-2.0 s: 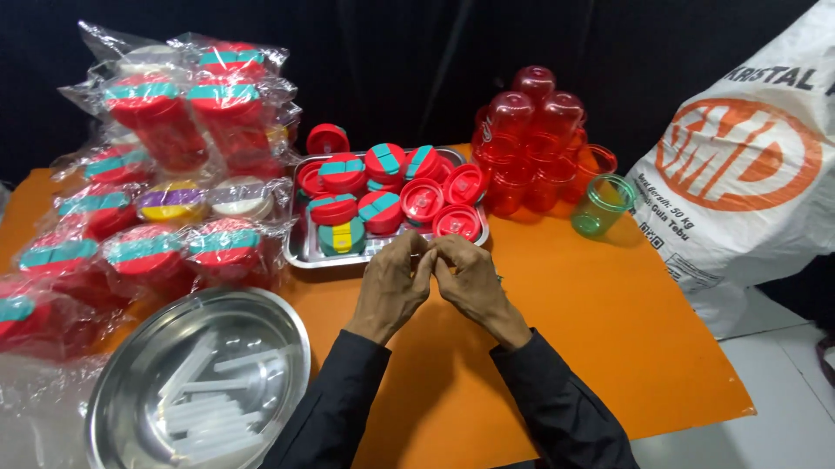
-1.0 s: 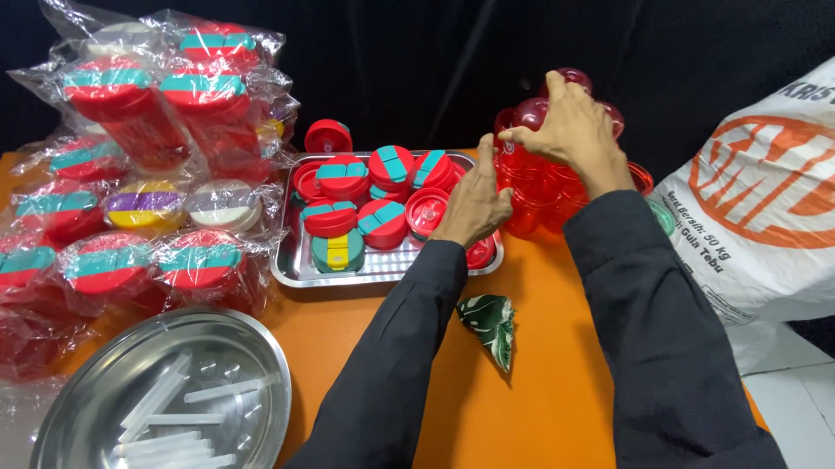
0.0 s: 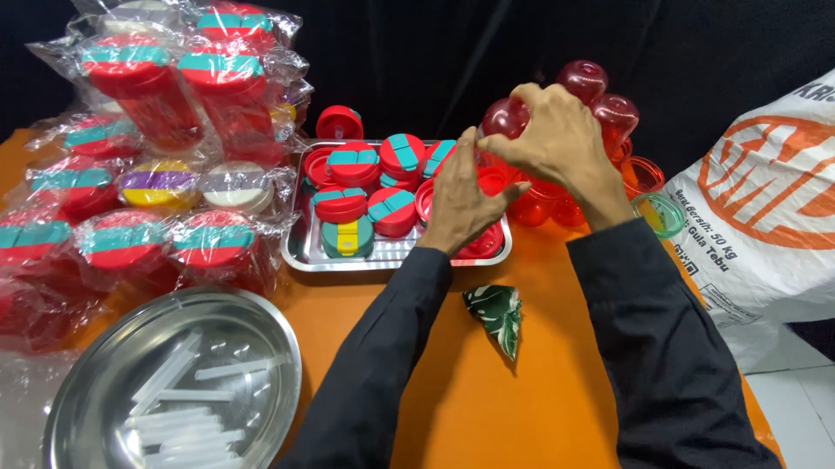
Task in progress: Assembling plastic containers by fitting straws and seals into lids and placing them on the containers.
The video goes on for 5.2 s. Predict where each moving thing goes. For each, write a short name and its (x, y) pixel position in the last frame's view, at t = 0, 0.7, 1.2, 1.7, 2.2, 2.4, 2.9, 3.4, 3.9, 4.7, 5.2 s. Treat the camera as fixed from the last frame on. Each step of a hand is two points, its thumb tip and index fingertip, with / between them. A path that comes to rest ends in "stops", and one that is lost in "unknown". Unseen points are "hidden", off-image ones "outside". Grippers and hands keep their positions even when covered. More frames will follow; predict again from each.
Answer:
translucent red plastic cup: (505, 128) (374, 307) (362, 308) (375, 300) (379, 314) (368, 319) (372, 325) (365, 326) (367, 332) stops
green and white patterned cloth: (496, 315) (481, 306) (496, 311) (386, 325) hidden hidden hidden hidden hidden hidden hidden
left hand: (530, 184)/(472, 127) (384, 303)/(368, 276) (329, 302)/(356, 273) (355, 295)/(370, 280) (364, 305)/(369, 287) (336, 303)/(373, 289) (348, 304)/(375, 294) (326, 302)/(358, 292) (338, 301)/(350, 302) (349, 312)/(354, 291) (338, 306)/(347, 298)
right hand: (486, 137)/(516, 96) (459, 330)/(486, 298) (507, 327)/(502, 321) (387, 332)/(378, 326) (352, 416)/(359, 324) (347, 394)/(355, 338) (334, 392)/(358, 310) (332, 410)/(360, 305) (343, 408)/(354, 345) (363, 393)/(366, 378) (352, 406)/(349, 333)

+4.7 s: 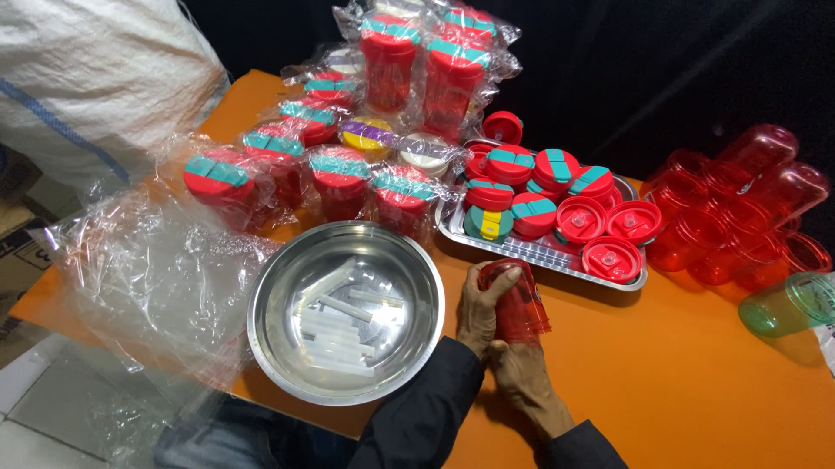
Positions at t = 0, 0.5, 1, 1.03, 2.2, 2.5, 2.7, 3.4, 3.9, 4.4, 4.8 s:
left hand: (513, 273)/(500, 264) (502, 266)/(492, 268) (494, 266)/(492, 265) (492, 265)/(493, 265) (509, 269)/(502, 267) (504, 270)/(503, 267) (501, 268)/(501, 265) (504, 270)/(491, 266) (488, 264)/(490, 268) (488, 256)/(497, 266) (514, 263)/(501, 262)
right hand: (498, 347)/(484, 343) (496, 350)/(486, 298) (505, 345)/(502, 364) (503, 347)/(495, 349) (495, 331)/(500, 291) (501, 347)/(498, 289) (481, 348)/(500, 284) (476, 357)/(480, 357) (478, 361)/(466, 364) (515, 390)/(514, 340) (554, 380)/(529, 322)

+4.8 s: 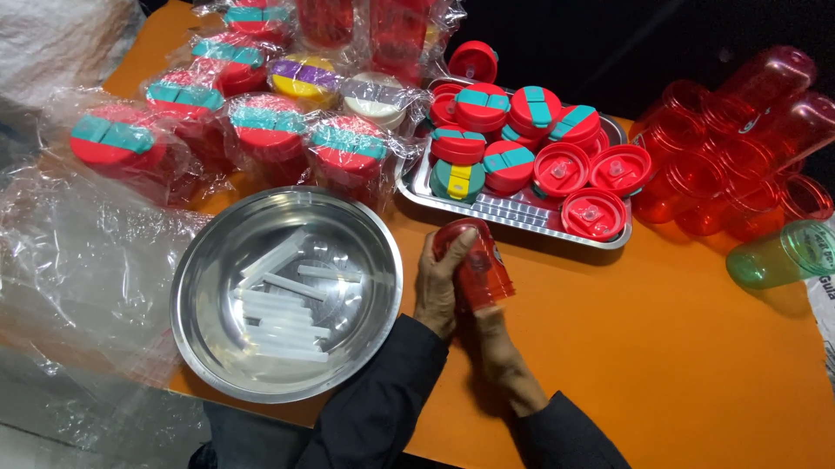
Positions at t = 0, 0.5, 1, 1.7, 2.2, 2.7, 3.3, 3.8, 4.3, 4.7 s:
translucent red plastic cup: (475, 264) (482, 262) (462, 257) (473, 258) (480, 252) (479, 257) (490, 269) (491, 266) (507, 301) (504, 292)
green and white patterned cloth: hidden hidden (577, 287) (484, 270) (484, 269) (498, 256) (524, 247) (525, 247) (535, 247) (546, 255)
left hand: (478, 231)/(466, 228) (483, 231)/(472, 236) (436, 226)/(455, 218) (471, 234)/(479, 236) (465, 235)/(476, 232) (466, 242)/(478, 235) (479, 249)/(496, 239) (484, 244)/(495, 240) (522, 299)/(525, 272) (494, 254)/(500, 267)
right hand: (518, 368)/(497, 295) (454, 300)/(461, 268) (605, 293)/(602, 275) (475, 312)/(461, 276) (470, 307)/(463, 271) (496, 288)/(495, 251) (530, 278)/(539, 238) (532, 282)/(538, 241) (552, 254)/(534, 242) (513, 260)/(519, 253)

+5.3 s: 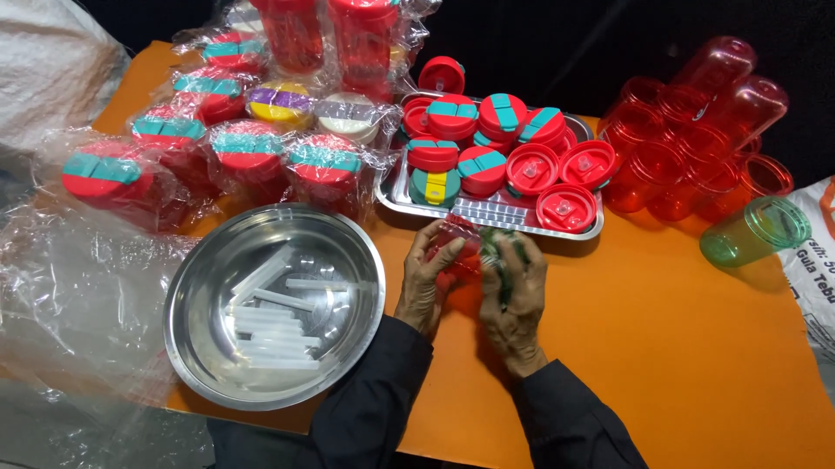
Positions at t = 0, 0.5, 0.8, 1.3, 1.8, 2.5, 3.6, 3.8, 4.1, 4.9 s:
translucent red plastic cup: (461, 250) (467, 261) (455, 266) (457, 261) (475, 264) (482, 291) (465, 260) (457, 252) (468, 255) (566, 259)
green and white patterned cloth: (500, 258) (503, 249) (469, 272) (499, 258) (524, 248) (525, 269) (527, 287) (504, 279) (504, 279) (497, 276)
left hand: (464, 240)/(449, 222) (459, 239)/(447, 228) (438, 226)/(462, 230) (450, 235)/(463, 230) (467, 242)/(469, 234) (490, 268)/(489, 273) (445, 231)/(470, 229) (430, 230)/(450, 221) (461, 246)/(455, 215) (507, 274)/(495, 241)
right hand: (486, 266)/(499, 239) (500, 253)/(479, 264) (462, 280)/(470, 245) (497, 268)/(510, 228) (506, 243)/(484, 236) (516, 264)/(492, 235) (516, 267)/(514, 289) (520, 298)/(513, 241) (460, 334)/(499, 252) (531, 280)/(566, 245)

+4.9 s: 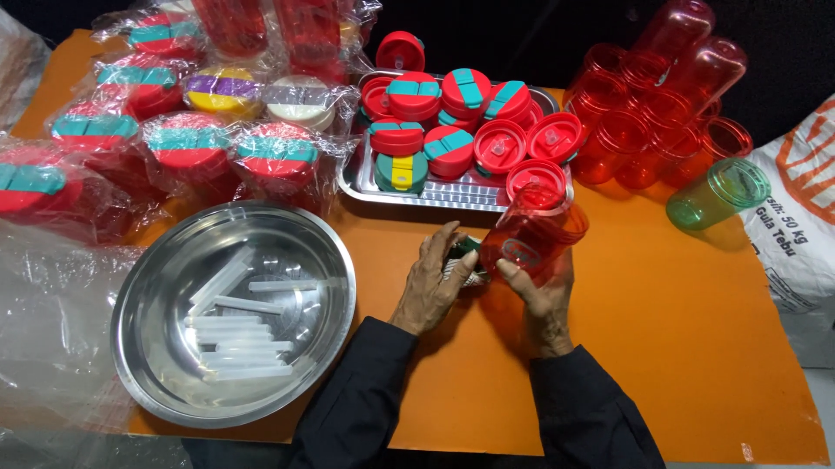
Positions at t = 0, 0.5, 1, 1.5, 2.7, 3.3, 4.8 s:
translucent red plastic cup: (532, 236) (594, 242) (594, 241) stops
green and white patterned cloth: (465, 259) (487, 261) (482, 265) (477, 262) (463, 256) stops
red lid with teal flaps: (397, 137) (397, 137) (397, 137) (397, 137) (397, 137) (391, 132) (430, 168)
left hand: (474, 256)/(460, 223) (479, 292)/(481, 266) (493, 292)/(478, 246) (489, 288)/(458, 228) (415, 210)/(403, 187) (408, 203)/(382, 170) (451, 222)/(388, 177)
right hand: (499, 260)/(531, 221) (547, 259)/(605, 225) (546, 254)/(612, 225) (544, 256)/(610, 237) (470, 301)/(477, 276) (366, 144)/(419, 113) (438, 162)/(433, 189)

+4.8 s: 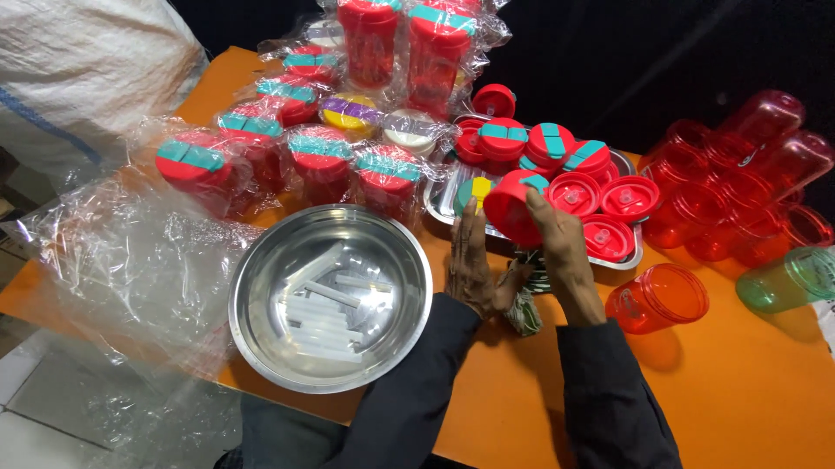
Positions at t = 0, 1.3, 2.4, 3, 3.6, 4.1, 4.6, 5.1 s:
green and white patterned cloth: (526, 289) (543, 271) (530, 251) (535, 266) (523, 274) (533, 252) (496, 280) (496, 272)
red lid with teal flaps: (517, 207) (499, 245) (506, 268) (513, 267) (504, 257) (519, 277) (511, 253) (515, 251)
left hand: (530, 258)/(482, 208) (514, 251)/(479, 212) (492, 234)/(514, 245) (502, 235)/(521, 247) (482, 220)/(513, 231) (505, 241)/(530, 249) (486, 216)/(533, 240) (491, 227)/(528, 245)
right hand: (528, 202)/(515, 226) (503, 304)/(510, 282) (541, 268)/(525, 253) (539, 263)/(539, 260) (536, 266)/(535, 259) (542, 272)/(537, 257) (506, 304)/(507, 282) (524, 280)/(535, 254)

